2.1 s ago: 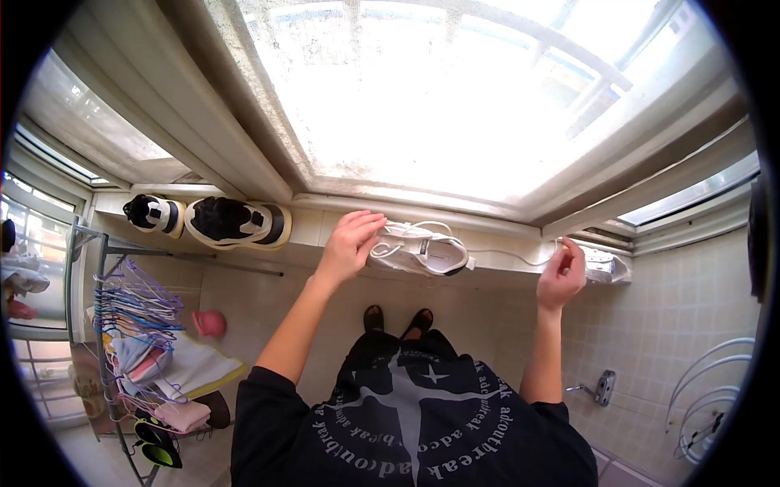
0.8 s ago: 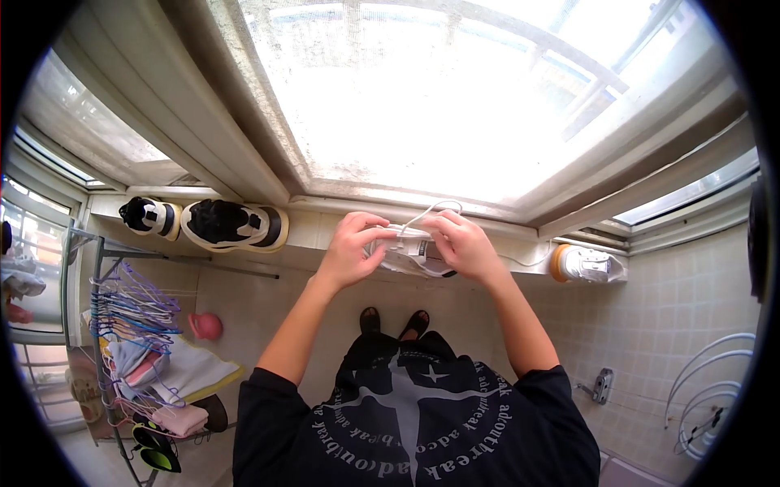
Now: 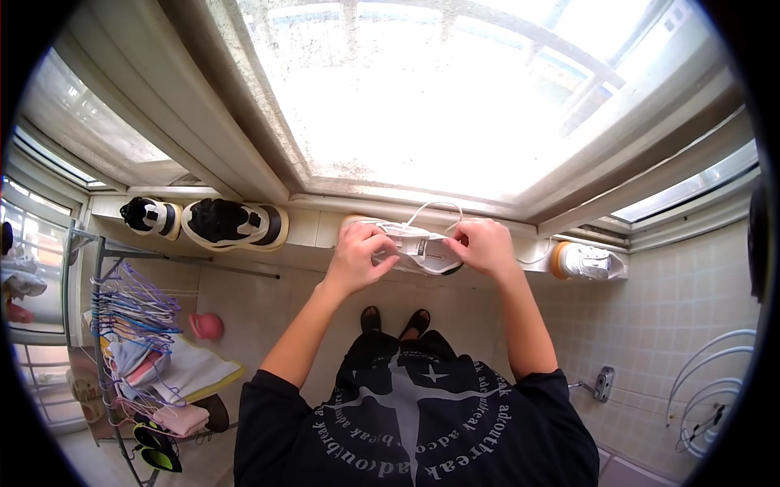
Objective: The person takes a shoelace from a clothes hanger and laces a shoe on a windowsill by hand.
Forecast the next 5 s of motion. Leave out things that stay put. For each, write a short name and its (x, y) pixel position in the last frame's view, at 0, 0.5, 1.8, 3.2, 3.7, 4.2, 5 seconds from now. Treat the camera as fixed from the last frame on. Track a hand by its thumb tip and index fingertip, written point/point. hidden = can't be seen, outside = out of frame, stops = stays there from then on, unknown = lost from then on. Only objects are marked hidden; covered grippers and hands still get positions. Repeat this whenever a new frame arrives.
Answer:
left hand: (394, 257)/(389, 251) (420, 240)/(423, 232) (394, 246)/(394, 240) (392, 248)/(393, 243) (388, 252)/(387, 247) (394, 253)/(387, 254) (389, 265)/(385, 258)
right hand: (449, 241)/(458, 239) (427, 243)/(427, 244) (452, 226)/(434, 234) (405, 241)/(404, 240) stops

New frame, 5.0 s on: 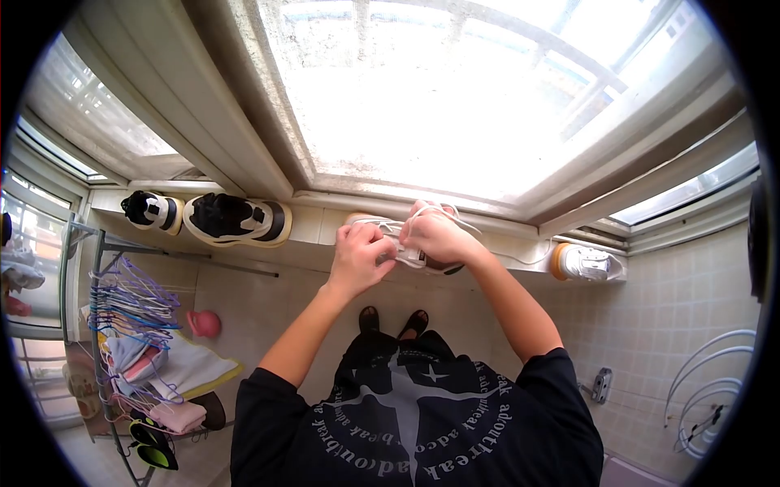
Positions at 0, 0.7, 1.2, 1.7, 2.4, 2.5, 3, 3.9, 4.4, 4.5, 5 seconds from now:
left hand: (392, 262)/(389, 256) (391, 260)/(391, 256) (396, 264)/(393, 256) (396, 264)/(390, 255) (399, 258)/(391, 253) (397, 252)/(392, 250) (398, 247)/(395, 245) (393, 251)/(389, 247) stops
right hand: (410, 243)/(407, 244) (406, 241)/(406, 243) (410, 245)/(406, 245) (438, 244)/(437, 241) (423, 251)/(415, 246) (421, 251)/(412, 246) (420, 237)/(419, 233) (416, 243)/(416, 240) (414, 241)/(413, 234) (419, 243)/(416, 237) (421, 246)/(417, 243)

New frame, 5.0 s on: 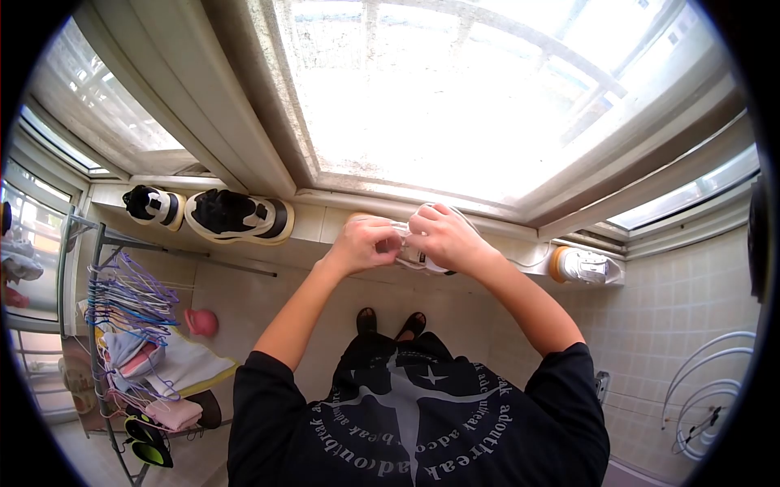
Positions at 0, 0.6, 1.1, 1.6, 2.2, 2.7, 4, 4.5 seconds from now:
right hand: (422, 246)/(419, 243) (421, 267)/(414, 262) (424, 240)/(419, 239) (413, 242)/(416, 244) (409, 247)/(403, 243) (403, 250)/(407, 246) (406, 254)/(404, 248) (411, 260)/(397, 253)

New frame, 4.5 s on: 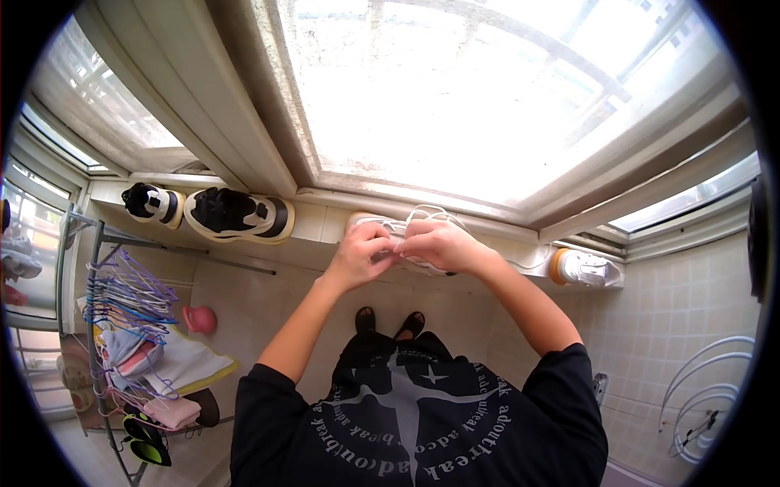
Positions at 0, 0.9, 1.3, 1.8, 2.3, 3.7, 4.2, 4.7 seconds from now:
white shoelace: (408, 220) (405, 221) (404, 220) (410, 226) (411, 235) (414, 227) (417, 230) (412, 236)
left hand: (395, 259)/(394, 250) (391, 258)/(391, 253) (394, 255)/(392, 251) (398, 263)/(391, 262) (360, 307)/(351, 310) (405, 261)/(397, 259) (377, 292)/(364, 298) (374, 323)/(357, 326)
right hand: (412, 261)/(399, 253) (415, 254)/(413, 250) (409, 253)/(406, 251) (419, 270)/(422, 260) (422, 259)/(432, 261) (450, 221)/(445, 231) (497, 205)/(491, 220) (462, 235)/(468, 218)

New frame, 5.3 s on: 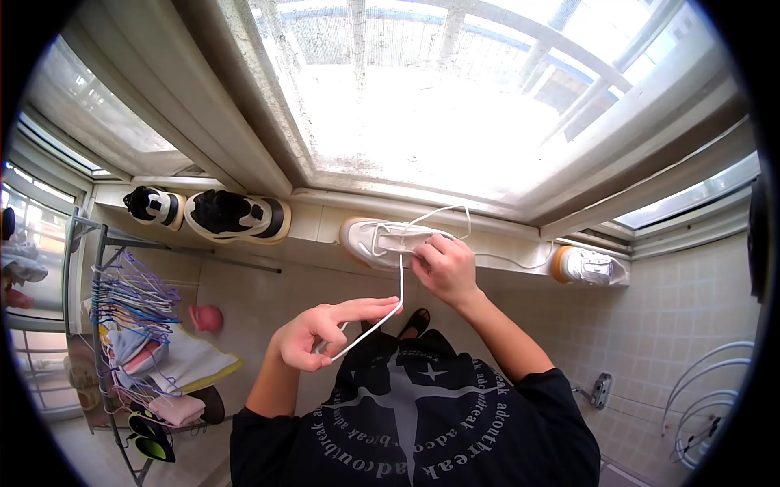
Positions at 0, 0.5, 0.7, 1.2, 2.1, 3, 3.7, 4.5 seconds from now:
white shoelace: (401, 252) (402, 234) (410, 230) (405, 235) (404, 237) (404, 248) (399, 250) (396, 250)
left hand: (329, 364)/(322, 358) (386, 246)/(386, 238) (409, 235)/(401, 229) (408, 220)/(400, 221) (402, 203)/(398, 206) (404, 296)/(412, 281) (422, 315)/(425, 292) (416, 301)/(412, 291)
right hand: (416, 258)/(420, 256) (415, 264)/(420, 267) (396, 286)/(405, 275) (398, 266)/(402, 270) (415, 276)/(421, 278) (418, 300)/(419, 299) (413, 307)/(422, 307) (406, 308)/(407, 303)

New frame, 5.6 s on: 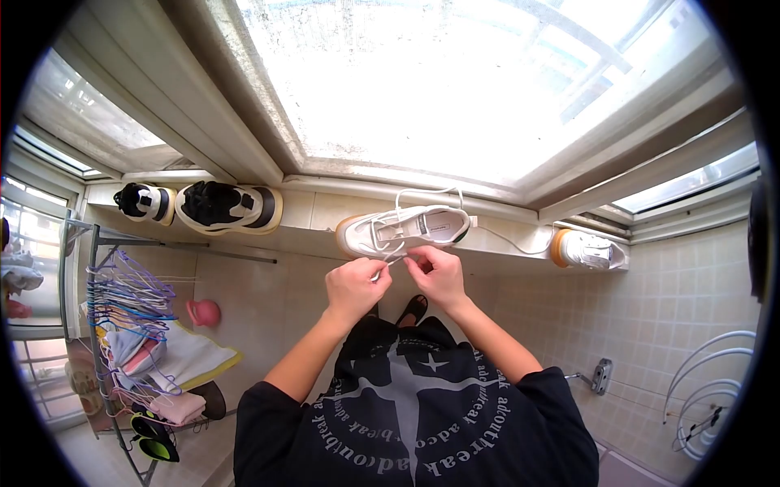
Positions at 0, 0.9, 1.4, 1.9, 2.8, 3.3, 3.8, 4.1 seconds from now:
white shoelace: (392, 236) (394, 236) (394, 234) (403, 246) (401, 237) (401, 244) (400, 232) (402, 217)
left hand: (385, 268)/(383, 268) (390, 265)/(388, 262) (399, 261)/(397, 254) (378, 238)/(385, 223) (381, 242)/(387, 224) (384, 256)/(387, 223) (381, 250)/(385, 220) (406, 235)/(396, 207)
right hand: (407, 259)/(410, 252) (408, 262)/(409, 252) (411, 257)/(413, 252) (532, 218)/(526, 211) (413, 272)/(416, 264) (433, 268)/(439, 270) (451, 262)/(457, 256) (458, 219)/(458, 210)

